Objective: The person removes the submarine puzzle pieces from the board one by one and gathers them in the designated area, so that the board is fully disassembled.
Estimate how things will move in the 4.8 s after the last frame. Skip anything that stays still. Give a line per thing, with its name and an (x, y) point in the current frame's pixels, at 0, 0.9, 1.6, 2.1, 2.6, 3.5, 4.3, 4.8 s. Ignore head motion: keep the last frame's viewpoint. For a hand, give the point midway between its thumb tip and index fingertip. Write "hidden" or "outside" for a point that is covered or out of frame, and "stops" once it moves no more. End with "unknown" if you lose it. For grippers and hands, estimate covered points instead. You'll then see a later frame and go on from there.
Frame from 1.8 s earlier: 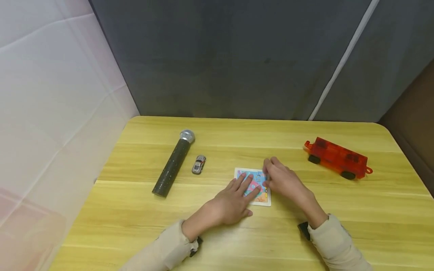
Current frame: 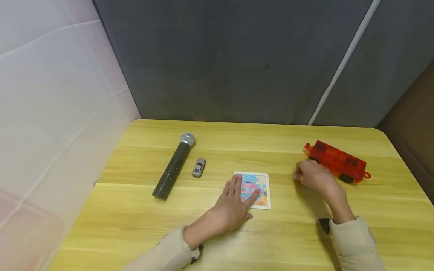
blue edge puzzle piece: (251, 178) (250, 179) (281, 179) (293, 182) (297, 184) stops
blue and pink corner puzzle piece: (243, 177) (243, 177) (243, 177) (243, 177) (243, 177) (243, 177) (241, 179) (263, 175)

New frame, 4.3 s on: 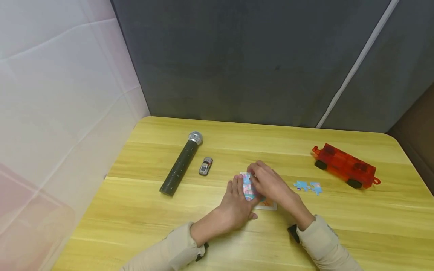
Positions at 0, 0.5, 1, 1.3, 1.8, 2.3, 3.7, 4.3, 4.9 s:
blue and pink corner puzzle piece: (247, 178) (269, 175) (288, 180) (288, 182) hidden hidden (289, 179) stops
blue and pink edge puzzle piece: (269, 191) (269, 191) (269, 191) (269, 191) (269, 191) (271, 190) (324, 203) stops
pink puzzle piece: (258, 189) (258, 189) (258, 189) (258, 189) (258, 189) (258, 189) (258, 189) (258, 189) (272, 190)
right hand: (240, 176) (258, 172) (278, 177) (273, 177) (259, 191) (260, 188) (288, 190) (247, 184) (262, 185)

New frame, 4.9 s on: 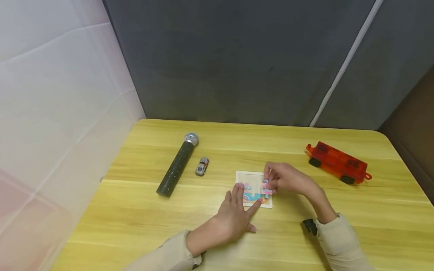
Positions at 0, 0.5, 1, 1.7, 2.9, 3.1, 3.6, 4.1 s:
pink puzzle piece: (267, 188) (302, 199) stops
pink and lilac edge puzzle piece: (246, 187) (246, 187) (246, 187) (244, 187) (286, 193) (285, 193) hidden hidden
right hand: (257, 183) (291, 192) (282, 189) (237, 186) (277, 189) (277, 189) (255, 194) (253, 198)

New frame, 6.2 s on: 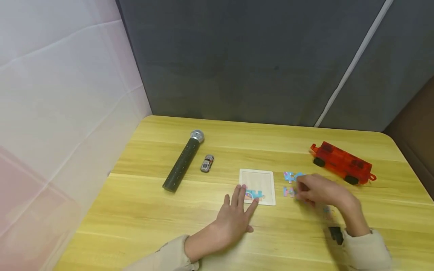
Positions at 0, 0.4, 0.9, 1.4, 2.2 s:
teal and orange puzzle piece: (258, 195) (257, 194) (257, 190) (309, 213) (308, 213)

